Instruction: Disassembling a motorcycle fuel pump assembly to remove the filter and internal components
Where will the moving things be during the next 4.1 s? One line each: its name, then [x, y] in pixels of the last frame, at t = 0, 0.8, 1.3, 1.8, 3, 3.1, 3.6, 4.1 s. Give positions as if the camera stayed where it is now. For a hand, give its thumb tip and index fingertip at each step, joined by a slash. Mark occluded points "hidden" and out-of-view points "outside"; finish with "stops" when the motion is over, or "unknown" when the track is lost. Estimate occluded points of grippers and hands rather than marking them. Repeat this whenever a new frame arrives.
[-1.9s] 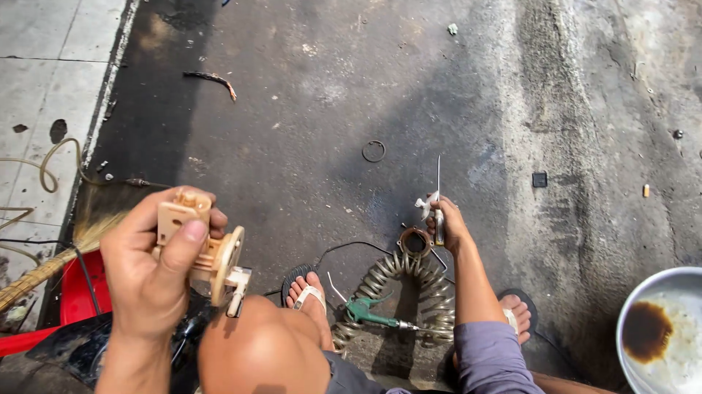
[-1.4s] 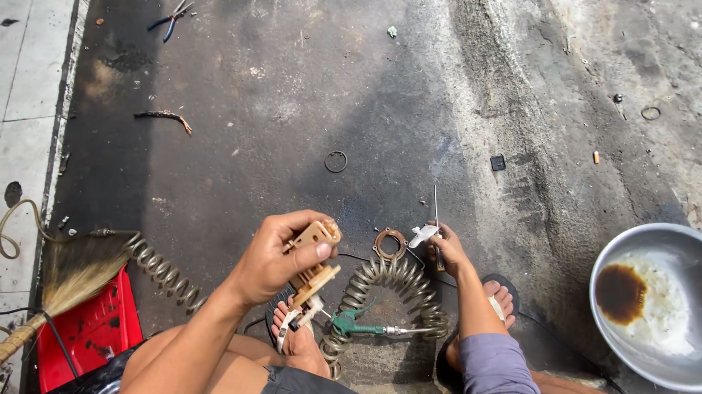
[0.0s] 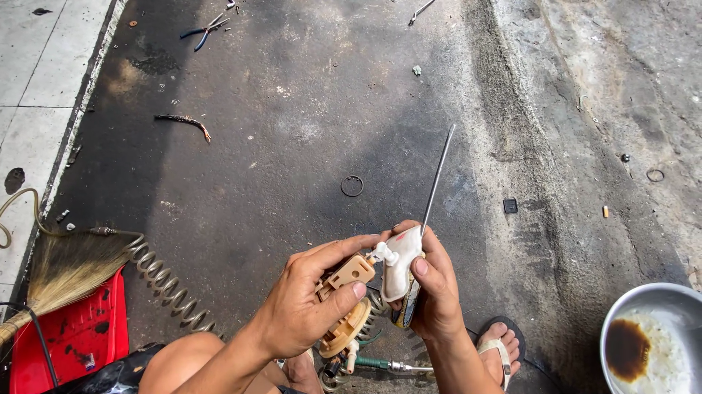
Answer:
tan plastic fuel pump assembly: [346, 298] [350, 305] [354, 308] [358, 309] [335, 296] [331, 288] [355, 302] [356, 350]
white fuel filter strainer: [399, 263] [404, 278] [406, 282] [407, 286] [371, 266] [367, 264] [398, 303] [409, 354]
yellow-handled flathead screwdriver: [420, 246] [448, 273] [445, 274] [445, 283] [429, 224] [422, 225] [427, 266] [427, 266]
left hand: [355, 293]/[376, 243] [361, 302]/[389, 256] [370, 309]/[390, 264] [372, 308]/[392, 267] [352, 286]/[367, 250] [339, 288]/[361, 249] [352, 317]/[367, 269] [372, 370]/[381, 332]
right hand: [419, 263]/[397, 226] [396, 305]/[419, 245] [401, 308]/[414, 241] [401, 310]/[413, 246] [414, 220]/[407, 206] [413, 231]/[414, 234] [432, 254]/[411, 247] [407, 346]/[412, 337]

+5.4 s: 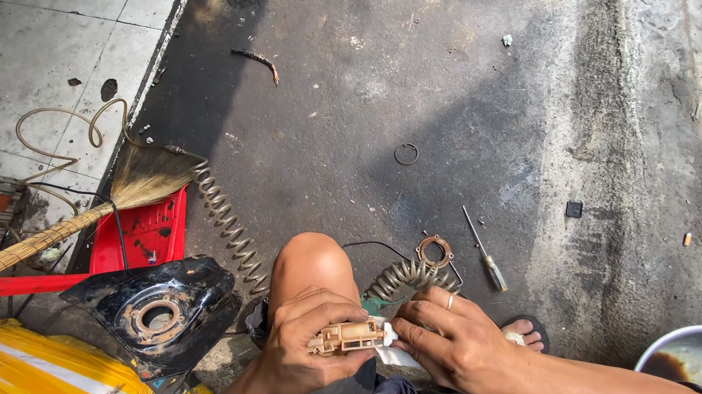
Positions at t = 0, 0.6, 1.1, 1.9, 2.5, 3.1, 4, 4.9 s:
tan plastic fuel pump assembly: [347, 337] [344, 346] [342, 350] [345, 348] [343, 345] [345, 349] [348, 349] [332, 334]
white fuel filter strainer: [395, 349] [393, 353] [391, 356] [389, 342] [387, 340] [385, 344] [381, 341] [389, 334]
left hand: [366, 354]/[364, 320] [366, 361]/[362, 333] [366, 363]/[358, 335] [375, 351]/[356, 326] [374, 346]/[353, 323] [353, 341]/[355, 336] [357, 339]/[353, 335] [379, 364]/[377, 362]
right hand: [396, 342]/[389, 324] [400, 349]/[383, 328] [392, 347]/[378, 328] [392, 338]/[389, 326] [384, 337]/[384, 321] [378, 337]/[383, 329] [374, 339]/[379, 330] [432, 390]/[428, 388]

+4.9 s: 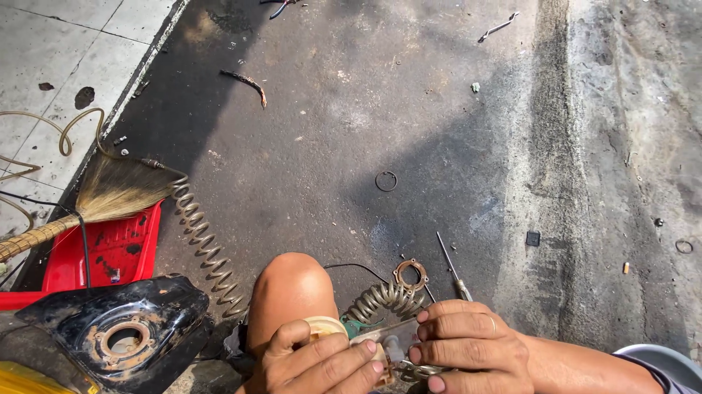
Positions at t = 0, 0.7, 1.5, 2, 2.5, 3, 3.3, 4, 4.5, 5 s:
tan plastic fuel pump assembly: [335, 339] [336, 346] [338, 347] [405, 355] [381, 324] [370, 319] [383, 310] [385, 196] [402, 194] [409, 205]
white fuel filter strainer: [392, 336] [401, 346] [400, 351] [445, 392] [441, 370] [437, 349] [435, 335] [425, 174] [439, 178] [461, 190]
left hand: [382, 367]/[381, 363] [364, 364]/[354, 327] [363, 368]/[354, 331] [408, 370]/[408, 341] [413, 356]/[390, 333] [385, 336]/[372, 320] [402, 322]/[395, 299] [386, 178]/[393, 170] [413, 178]/[414, 166] [423, 199]/[424, 175]
right hand: [435, 385]/[432, 384] [387, 369]/[376, 342] [387, 383]/[376, 319] [461, 391]/[384, 347] [413, 346]/[392, 335] [387, 319]/[383, 322] [440, 270]/[389, 265] unknown

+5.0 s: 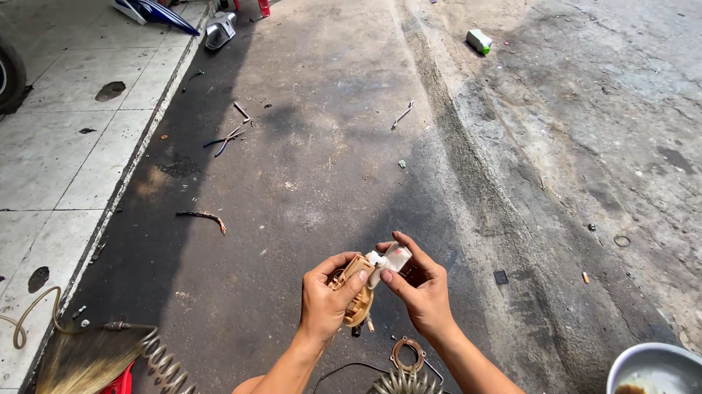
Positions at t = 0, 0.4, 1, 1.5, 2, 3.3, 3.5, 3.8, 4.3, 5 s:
tan plastic fuel pump assembly: [354, 289] [358, 303] [359, 305] [375, 305] [376, 297] [342, 349] [345, 344] [354, 346] [352, 341] [329, 342]
white fuel filter strainer: [391, 262] [399, 279] [399, 281] [417, 275] [421, 274] [372, 314] [374, 312] [379, 316] [396, 325] [397, 343]
yellow-handled flathead screwdriver: hidden hidden hidden hidden hidden [443, 320] [456, 287] [489, 276] [500, 296] [476, 316]
left hand: [364, 279]/[359, 257] [368, 295]/[365, 269] [368, 295]/[365, 270] [379, 315]/[372, 265] [382, 298]/[388, 287] [354, 359]/[342, 317] [358, 358]/[343, 312] [364, 355]/[341, 325] [359, 361]/[340, 315] [347, 370]/[324, 321]
right hand: [384, 277]/[392, 234] [392, 294]/[401, 252] [394, 298]/[401, 255] [422, 282]/[424, 255] [423, 286]/[432, 253] [439, 331]/[446, 325] [442, 293]/[445, 289] [485, 275]/[481, 262] [502, 293]/[488, 276] [469, 317]/[462, 292]

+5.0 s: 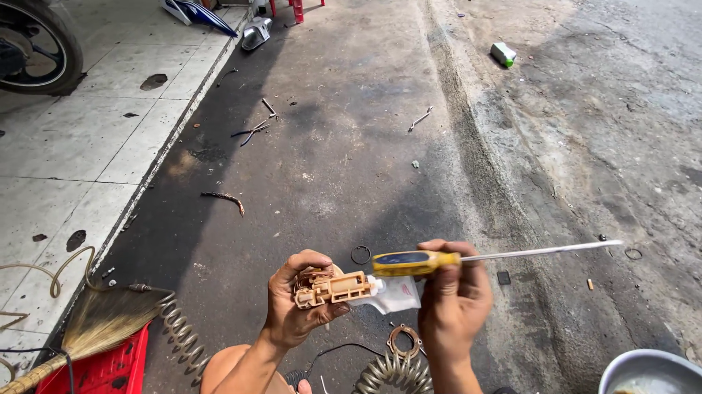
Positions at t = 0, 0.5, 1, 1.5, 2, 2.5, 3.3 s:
tan plastic fuel pump assembly: [331, 288] [316, 287] [320, 292] [331, 318] [332, 320] [315, 282] [204, 287]
white fuel filter strainer: [393, 294] [377, 299] [380, 300] [364, 277] [361, 277] [373, 287] [242, 268]
yellow-handled flathead screwdriver: [461, 259] [457, 262] [457, 258] [464, 258] [445, 257] [434, 238] [408, 324]
left hand: [345, 314]/[328, 269] [336, 309]/[318, 264] [332, 310]/[312, 263] [338, 319]/[314, 304] [336, 325]/[317, 306] [330, 299]/[302, 242] [194, 286]/[207, 286]
right hand: [459, 271]/[455, 251] [455, 271]/[450, 255] [478, 271]/[472, 254] [465, 275]/[458, 254] [449, 274]/[440, 254] [451, 249]/[445, 234] [310, 318]/[309, 301]

